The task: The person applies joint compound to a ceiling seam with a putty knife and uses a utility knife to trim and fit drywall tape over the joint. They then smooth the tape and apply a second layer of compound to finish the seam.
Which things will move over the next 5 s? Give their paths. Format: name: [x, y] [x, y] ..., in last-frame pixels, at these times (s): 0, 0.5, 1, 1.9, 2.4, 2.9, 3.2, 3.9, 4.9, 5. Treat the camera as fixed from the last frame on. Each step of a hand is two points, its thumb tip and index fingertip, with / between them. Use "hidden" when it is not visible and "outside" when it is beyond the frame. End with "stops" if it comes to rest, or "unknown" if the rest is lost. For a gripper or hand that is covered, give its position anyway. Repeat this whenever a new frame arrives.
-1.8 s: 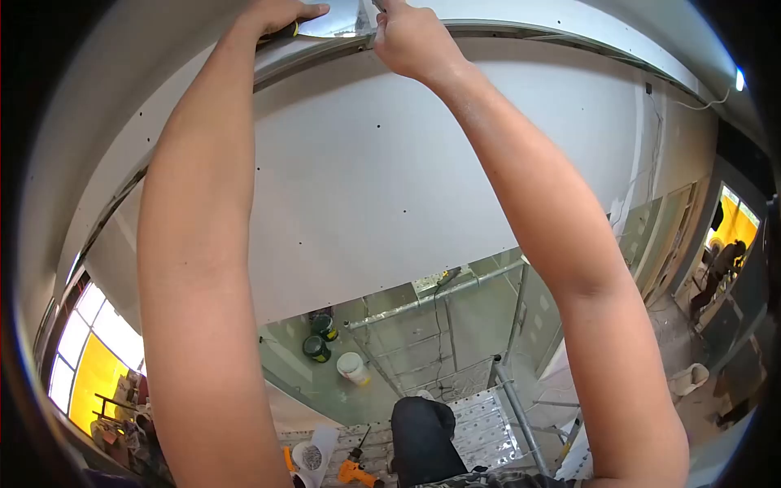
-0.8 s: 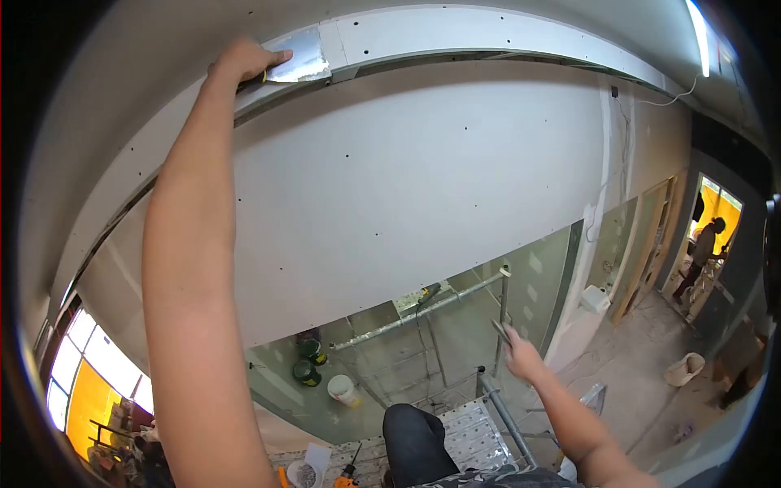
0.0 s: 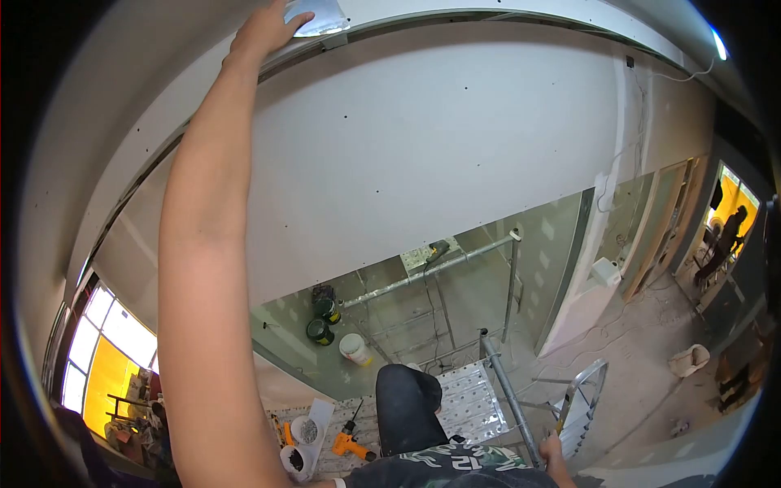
silver utility knife: hidden hidden hidden hidden hidden [449, 159] [358, 7] [343, 13] outside [344, 0]
left hand: [308, 12]/[290, 0] [304, 12]/outside [307, 14]/outside [320, 31]/outside [317, 33]/outside [321, 35]/outside [317, 33]/outside stops
right hand: [542, 440]/[549, 432] [538, 447]/[544, 439] [535, 444]/[541, 436] [529, 440]/[533, 433] [522, 439]/[528, 432] [451, 181]/[456, 147] [360, 12]/outside [352, 20]/outside [361, 16]/outside [352, 20]/outside

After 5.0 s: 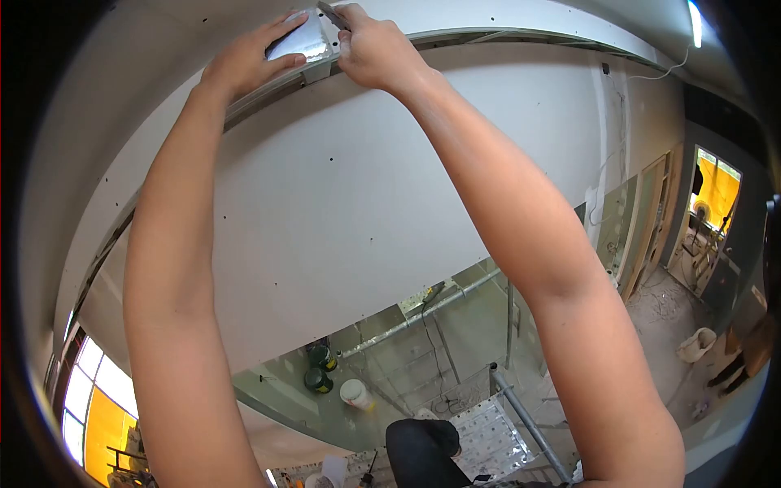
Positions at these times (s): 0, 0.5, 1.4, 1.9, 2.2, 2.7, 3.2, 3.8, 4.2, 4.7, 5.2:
putty knife with black and yellow handle: [289, 45] [291, 48] [305, 121] [212, 183] [428, 402] [483, 452] [469, 438] [470, 456] [500, 411] [487, 417] [490, 414]
silver utility knife: [334, 17] [339, 47] hidden hidden hidden hidden hidden hidden [418, 81] [300, 47] [296, 46]
left hand: [302, 57]/[302, 16] [308, 65]/[304, 20] [293, 135]/[331, 89] [216, 156]/[194, 130] [411, 381]/[432, 389] [474, 436]/[492, 449] [465, 422]/[482, 421] [487, 458]/[475, 447] [508, 420]/[501, 410] [490, 433]/[488, 424] [492, 428]/[493, 418]
right hand: [345, 41]/[342, 15] [358, 68]/[353, 38] [573, 468]/[580, 459] [570, 461]/[572, 449] [561, 473]/[563, 463] [565, 481]/[571, 473] [578, 483]/[576, 481] [552, 428]/[552, 431] [435, 112]/[421, 64] [301, 41]/[296, 21] [300, 45]/[296, 21]

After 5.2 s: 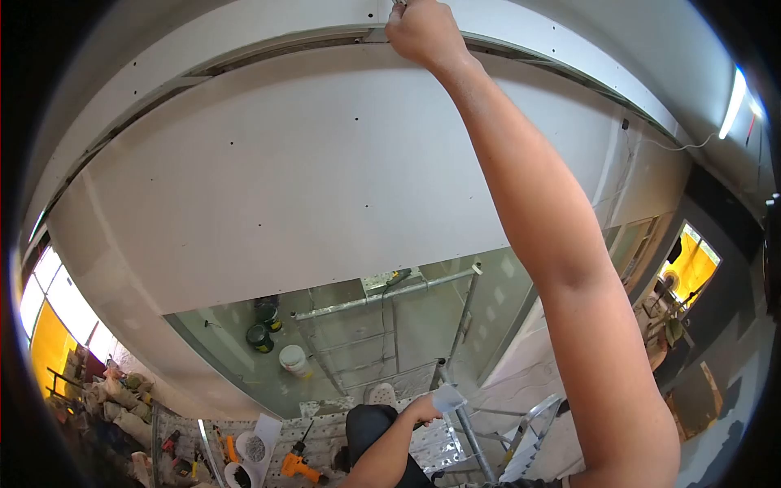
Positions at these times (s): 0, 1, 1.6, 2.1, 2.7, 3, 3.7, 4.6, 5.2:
silver utility knife: [399, 6] [428, 51] [395, 9] [389, 56] [383, 118] [465, 17] hidden hidden hidden
right hand: [406, 7]/outside [437, 72]/[429, 47] [399, 11]/outside [398, 5]/outside [408, 123]/[399, 114] [465, 18]/outside [433, 20]/outside [473, 22]/outside [442, 13]/outside

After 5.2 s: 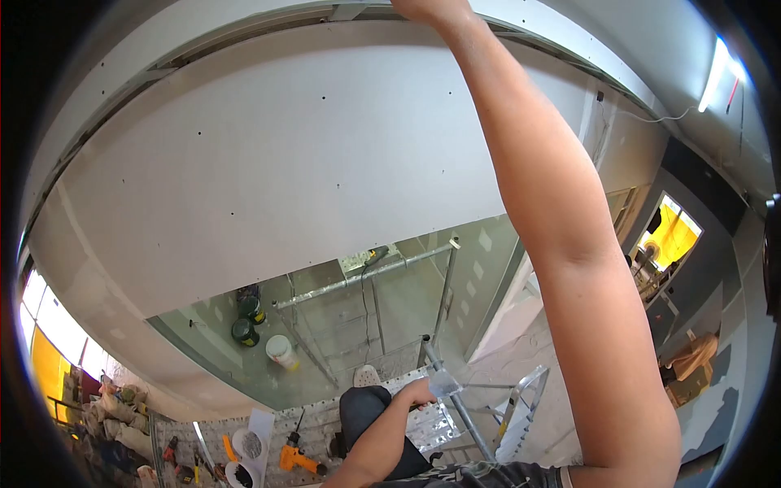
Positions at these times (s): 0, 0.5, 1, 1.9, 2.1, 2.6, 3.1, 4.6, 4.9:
putty knife with black and yellow handle: [437, 387] [438, 390] [440, 398] [412, 391] [430, 379] [431, 358] [417, 358] [418, 338] [422, 340]
silver utility knife: hidden [467, 207] [516, 485] [513, 460] [509, 445] [487, 336] [511, 373] outside outside
left hand: [436, 401]/[435, 394] [437, 404]/[436, 399] [440, 412]/[439, 398] [416, 389]/[427, 379] [428, 385]/[444, 372] [433, 357]/[444, 356] [418, 354]/[427, 345] [424, 348]/[417, 346] [427, 352]/[421, 351]
right hand: outside [473, 226]/[467, 201] outside [511, 468]/[510, 466] [510, 452]/[508, 451] [494, 336]/[490, 346] [519, 377]/[513, 377] outside outside

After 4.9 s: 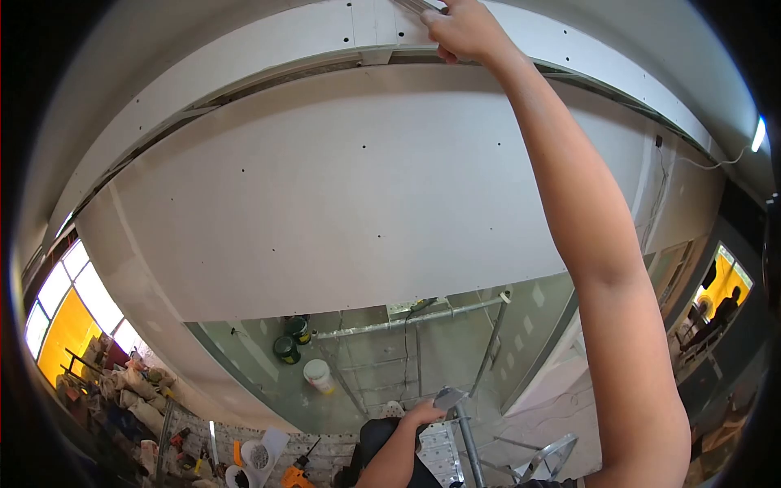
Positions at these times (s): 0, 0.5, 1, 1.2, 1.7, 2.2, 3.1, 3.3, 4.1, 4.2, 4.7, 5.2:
silver utility knife: [422, 9] [441, 12] [442, 17] [446, 18] [450, 22] [424, 83] [413, 86] [413, 83] [397, 76] [398, 80] [422, 80] [414, 92]
right hand: [437, 18]/outside outside [441, 10]/outside [442, 11]/outside [437, 13]/[435, 3] [416, 92]/[410, 70] [418, 94]/[404, 67] [418, 91]/[403, 68] [400, 98]/[389, 77] [397, 98]/[387, 75] [417, 80]/[408, 63] [408, 89]/[399, 65]

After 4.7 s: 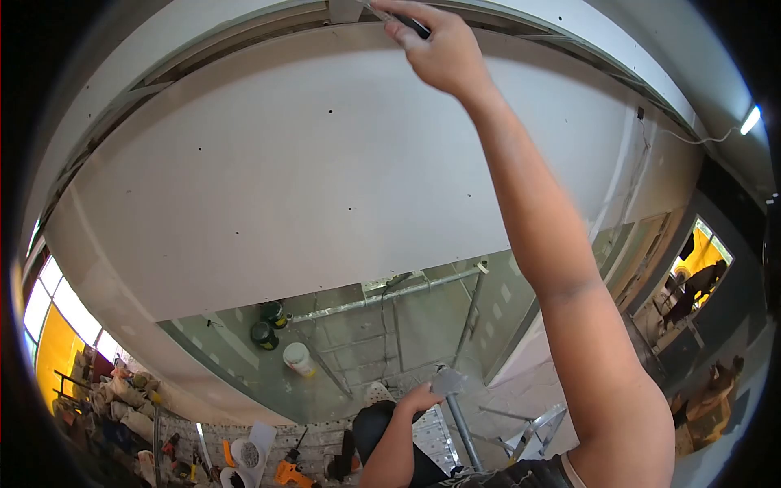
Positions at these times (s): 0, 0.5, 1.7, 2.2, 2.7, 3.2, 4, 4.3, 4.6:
putty knife with black and yellow handle: [442, 386] [440, 388] [436, 383] [436, 386] [441, 389] [437, 388] [437, 392] [435, 397] [404, 389]
silver utility knife: [403, 21] [393, 33] [418, 22] [424, 25] [430, 13] outside outside outside [494, 275]
left hand: [443, 399]/[434, 388] [439, 401]/[432, 391] [439, 397]/[432, 388] [438, 399]/[433, 390] [440, 401]/[434, 395] [439, 401]/[435, 397] [440, 405]/[435, 402] [438, 411]/[430, 401] [413, 397]/[410, 390]
right hand: [397, 19]/[386, 4] [386, 30]/[376, 4] [411, 17]/outside [411, 17]/outside [422, 16]/outside outside outside outside [489, 283]/[499, 284]

